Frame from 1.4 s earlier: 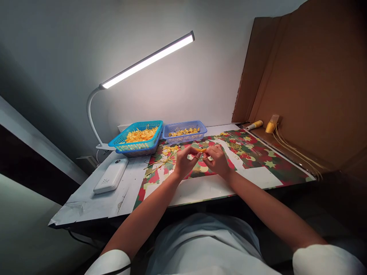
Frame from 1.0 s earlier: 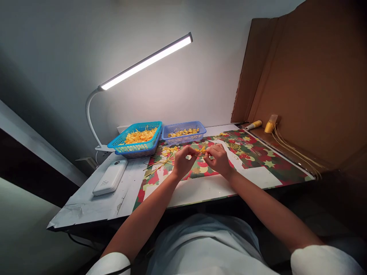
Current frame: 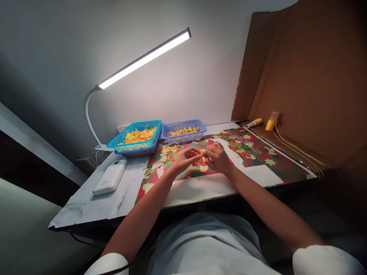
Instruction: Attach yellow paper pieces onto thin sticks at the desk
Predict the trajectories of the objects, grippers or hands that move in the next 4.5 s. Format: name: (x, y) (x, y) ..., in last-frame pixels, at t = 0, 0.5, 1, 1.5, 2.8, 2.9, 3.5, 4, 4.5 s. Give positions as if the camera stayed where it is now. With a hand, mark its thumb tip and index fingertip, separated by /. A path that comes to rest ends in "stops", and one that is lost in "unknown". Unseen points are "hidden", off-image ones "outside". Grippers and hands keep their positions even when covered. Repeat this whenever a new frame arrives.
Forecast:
yellow bow with gold loop: (202, 155) (200, 152) (197, 151) (200, 153) (201, 153) (201, 153) (200, 154) (199, 154) (195, 185)
left hand: (201, 156)/(200, 155) (201, 154)/(197, 151) (200, 152)/(196, 151) (201, 158)/(200, 157) (199, 153)/(200, 160) (199, 153)/(201, 159) (198, 153)/(199, 159) (199, 154)/(198, 160) (196, 185)/(197, 192)
right hand: (206, 156)/(204, 159) (204, 157)/(208, 158) (201, 155)/(202, 156) (205, 153)/(205, 158) (206, 152)/(208, 157) (206, 151)/(209, 156) (204, 152)/(208, 158) (203, 152)/(207, 159) (201, 178)/(208, 189)

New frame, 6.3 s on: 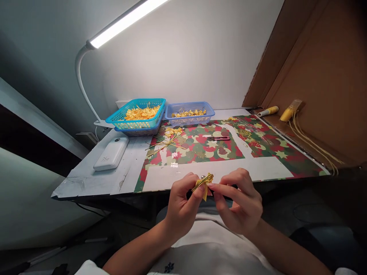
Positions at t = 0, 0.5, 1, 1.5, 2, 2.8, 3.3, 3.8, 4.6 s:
yellow bow with gold loop: (204, 184) (205, 183) (205, 184) (203, 177) (203, 176) (203, 178) (202, 177) (203, 172) (204, 171)
dark red thread snips: (218, 138) (218, 138) (218, 138) (218, 138) (218, 138) (218, 138) (218, 138) (217, 139) (226, 135)
left hand: (204, 184)/(205, 200) (201, 180)/(207, 196) (207, 182)/(204, 197) (199, 174)/(193, 184) (200, 172)/(197, 185) (199, 172)/(197, 186) (200, 170)/(196, 178) (200, 169)/(200, 173) (208, 177)/(207, 172)
right hand: (220, 191)/(209, 187) (221, 181)/(216, 179) (212, 181)/(214, 188) (210, 171)/(213, 183) (210, 172)/(216, 183) (211, 171)/(215, 186) (209, 170)/(214, 185) (220, 142)/(221, 140) (232, 141)/(227, 139)

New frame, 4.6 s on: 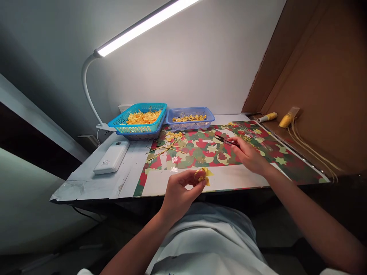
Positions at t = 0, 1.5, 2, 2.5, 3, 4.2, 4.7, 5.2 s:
yellow bow with gold loop: (204, 176) (202, 172) (202, 164) (205, 165) (204, 166) (203, 167) (203, 155) (200, 139)
dark red thread snips: (225, 141) (213, 175) (223, 156) (216, 164) (214, 166) (210, 153) (219, 147) (216, 133)
left hand: (207, 182)/(206, 177) (206, 177)/(205, 170) (206, 168)/(202, 162) (208, 170)/(204, 169) (203, 171)/(205, 172) (204, 169)/(200, 166) (203, 153)/(199, 155) (201, 137)/(196, 140)
right hand: (231, 147)/(226, 144) (221, 179)/(217, 175) (225, 162)/(223, 162) (221, 168)/(219, 168) (219, 169)/(218, 170) (203, 158)/(210, 162) (206, 152)/(207, 149) (210, 135)/(210, 139)

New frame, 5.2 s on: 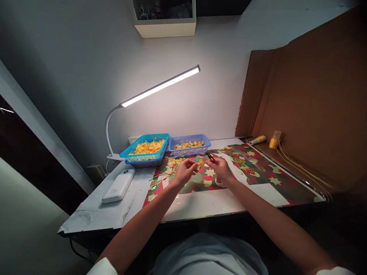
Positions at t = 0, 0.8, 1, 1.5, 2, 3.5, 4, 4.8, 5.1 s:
dark red thread snips: (212, 158) (220, 164) (225, 166) stops
left hand: (200, 163)/(195, 165) (176, 164)/(177, 163) (175, 162)/(175, 164) (176, 165)/(178, 166) (179, 168)/(181, 167) (195, 160)/(195, 161) (196, 163)/(195, 166) (196, 162)/(197, 164) (195, 162)/(193, 159)
right hand: (207, 160)/(208, 164) (220, 164)/(220, 163) (200, 166)/(201, 167) (188, 169)/(190, 171) (205, 173)/(208, 173) (194, 162)/(196, 165) (197, 162)/(197, 161) (198, 161)/(199, 165) (198, 163)/(199, 166)

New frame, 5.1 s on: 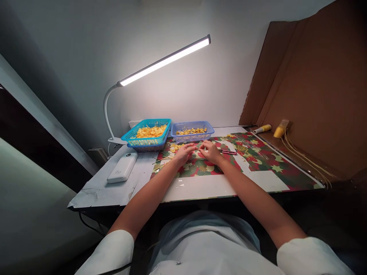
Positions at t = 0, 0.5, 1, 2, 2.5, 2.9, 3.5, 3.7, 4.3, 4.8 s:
left hand: (197, 147)/(195, 145) (199, 151)/(194, 147) (200, 154)/(196, 150) (199, 151)/(196, 151) stops

